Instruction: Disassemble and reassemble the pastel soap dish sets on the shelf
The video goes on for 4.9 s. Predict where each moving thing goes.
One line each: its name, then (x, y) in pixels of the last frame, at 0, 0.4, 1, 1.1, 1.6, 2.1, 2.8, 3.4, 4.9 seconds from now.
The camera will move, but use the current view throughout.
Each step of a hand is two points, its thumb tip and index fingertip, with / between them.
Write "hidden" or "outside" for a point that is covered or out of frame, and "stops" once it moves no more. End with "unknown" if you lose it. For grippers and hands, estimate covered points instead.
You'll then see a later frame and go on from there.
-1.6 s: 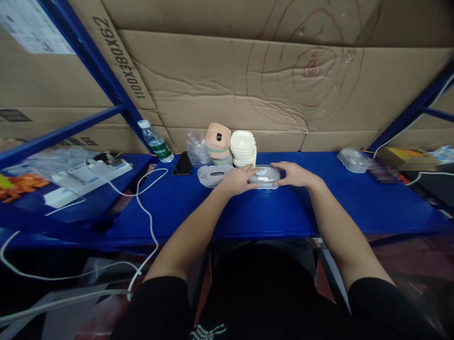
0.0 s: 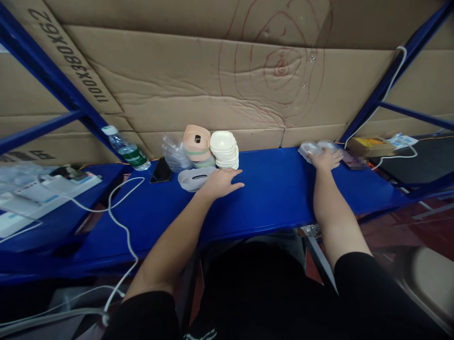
cream soap dish base: (223, 142) (223, 142) (223, 142) (223, 142) (223, 142) (221, 139) (234, 150) (250, 180) (247, 184)
left hand: (243, 184)/(242, 171) (243, 184)/(242, 171) (222, 184)/(213, 177) (218, 183)/(211, 181) (223, 178)/(215, 179) (225, 178)/(217, 179) (224, 156)/(222, 144) (240, 176)/(244, 168) (227, 173)/(218, 173)
right hand: (307, 154)/(322, 149) (305, 151)/(325, 147) (284, 148)/(293, 139) (280, 151)/(287, 140) (264, 153)/(267, 145) (224, 152)/(224, 149) (224, 179)/(227, 174) (257, 183)/(258, 179) (256, 177)/(263, 177)

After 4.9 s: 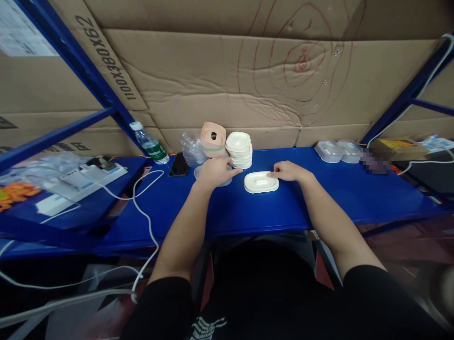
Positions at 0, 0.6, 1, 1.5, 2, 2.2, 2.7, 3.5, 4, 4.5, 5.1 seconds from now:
translucent slotted soap tray: (212, 175) (214, 175) (232, 162) (251, 158) (260, 171) (261, 174) (259, 179) (256, 177) stops
left hand: (240, 170)/(231, 169) (229, 176)/(225, 178) (239, 168)/(233, 171) (258, 168)/(248, 169) (255, 184)/(252, 158) (255, 189)/(255, 166) (253, 191)/(253, 173) (251, 188)/(251, 169) (249, 186)/(250, 167) stops
right hand: (268, 175)/(276, 176) (268, 176)/(274, 176) (263, 170)/(263, 161) (252, 184)/(258, 141) (270, 183)/(260, 151) (270, 186)/(259, 155) (269, 192)/(257, 166) (262, 191)/(254, 165) stops

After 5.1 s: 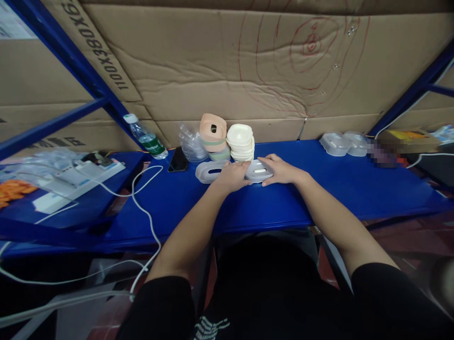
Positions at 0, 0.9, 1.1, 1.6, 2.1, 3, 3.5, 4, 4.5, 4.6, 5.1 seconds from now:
clear lid with round sticker: (190, 139) (186, 135) (188, 135) (188, 135) (187, 135) (181, 132) (172, 121) (221, 119) (260, 148) (261, 151) (258, 165)
left hand: (249, 182)/(251, 164) (200, 146)/(191, 128) (203, 148)/(192, 129) (199, 144)/(195, 132) (199, 144)/(195, 132) (189, 137)/(183, 127) (184, 137)/(156, 122) (226, 141)/(204, 116) (249, 157)/(239, 134) (250, 157)/(246, 136) (258, 179)/(256, 157)
right hand: (262, 187)/(255, 158) (261, 187)/(255, 159) (260, 186)/(254, 159) (260, 186)/(255, 159) (260, 186)/(255, 159) (260, 187)/(255, 160) (260, 187)/(255, 160) (267, 158)/(263, 139) (295, 131)/(271, 140) (285, 144)/(269, 146) (264, 177)/(258, 154)

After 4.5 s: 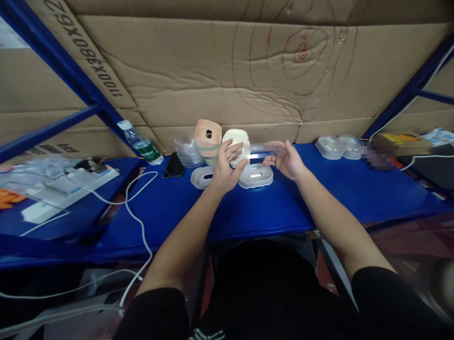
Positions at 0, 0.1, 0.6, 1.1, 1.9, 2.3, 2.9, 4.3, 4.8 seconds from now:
cream soap dish base: (255, 185) (255, 185) (255, 185) (252, 184) (254, 186) (256, 186) (291, 161) (313, 159) (313, 159)
translucent slotted soap tray: (255, 176) (255, 176) (255, 176) (252, 176) (254, 177) (256, 178) (292, 156) (312, 152) (312, 152)
clear lid with round sticker: (254, 154) (255, 157) (254, 171) (252, 170) (254, 171) (256, 172) (292, 152) (312, 147) (312, 147)
translucent slotted soap tray: (204, 177) (204, 177) (204, 177) (204, 177) (204, 177) (204, 177) (204, 177) (237, 175) (210, 178)
left hand: (245, 162)/(234, 140) (245, 162)/(241, 142) (254, 184)/(252, 162) (244, 185)/(242, 161) (247, 186)/(247, 169) (248, 186)/(248, 168) (250, 187)/(249, 169) (262, 191)/(267, 178) (236, 179)/(246, 175)
right hand: (289, 137)/(266, 145) (279, 149)/(264, 151) (260, 182)/(254, 159) (259, 182)/(253, 165) (262, 188)/(255, 157) (264, 189)/(257, 156) (290, 164)/(303, 147) (262, 163)/(257, 159) (235, 148)/(234, 138)

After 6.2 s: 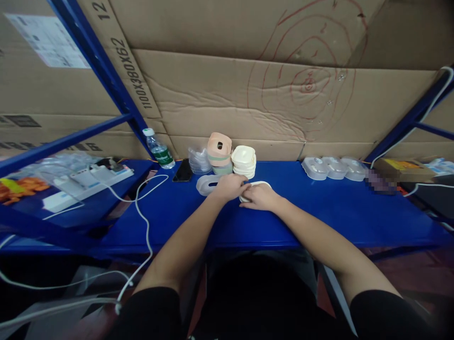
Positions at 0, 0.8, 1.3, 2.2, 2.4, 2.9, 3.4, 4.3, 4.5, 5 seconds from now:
cream soap dish base: (256, 191) (254, 194) (254, 193) (254, 195) (254, 197) (254, 197) (253, 202) stops
translucent slotted soap tray: (209, 185) (209, 185) (209, 185) (237, 172) (243, 166) (252, 181) (252, 190) stops
left hand: (249, 184)/(247, 184) (249, 194)/(250, 193) (251, 191)/(252, 188) (242, 179)/(235, 182) (244, 167)/(237, 173) (241, 184)/(244, 170) (242, 196)/(240, 195) (204, 162)/(196, 146) (204, 160)/(200, 149) (200, 156)/(195, 150)
right hand: (241, 205)/(247, 199) (261, 192)/(258, 191) (260, 193)/(266, 195) (251, 190)/(256, 186) (249, 193)/(253, 159) (257, 198)/(254, 167) (259, 205)/(252, 180) (255, 206)/(250, 178) stops

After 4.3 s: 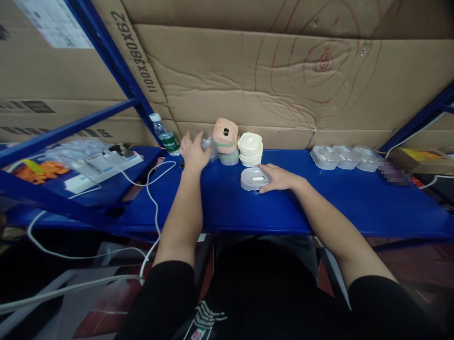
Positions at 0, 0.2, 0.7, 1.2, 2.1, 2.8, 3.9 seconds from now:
clear lid with round sticker: (204, 144) (204, 144) (199, 137) (190, 103) (257, 150) (258, 171) (263, 175)
left hand: (209, 148)/(201, 132) (209, 146)/(204, 136) (205, 142)/(200, 136) (190, 129)/(189, 128) (242, 146)/(241, 156) (247, 168)/(244, 173) (257, 175)/(245, 181)
right hand: (259, 193)/(255, 166) (259, 193)/(255, 166) (259, 193)/(255, 166) (256, 187)/(255, 159) (269, 153)/(275, 159) (265, 168)/(275, 176) (273, 169)/(283, 170)

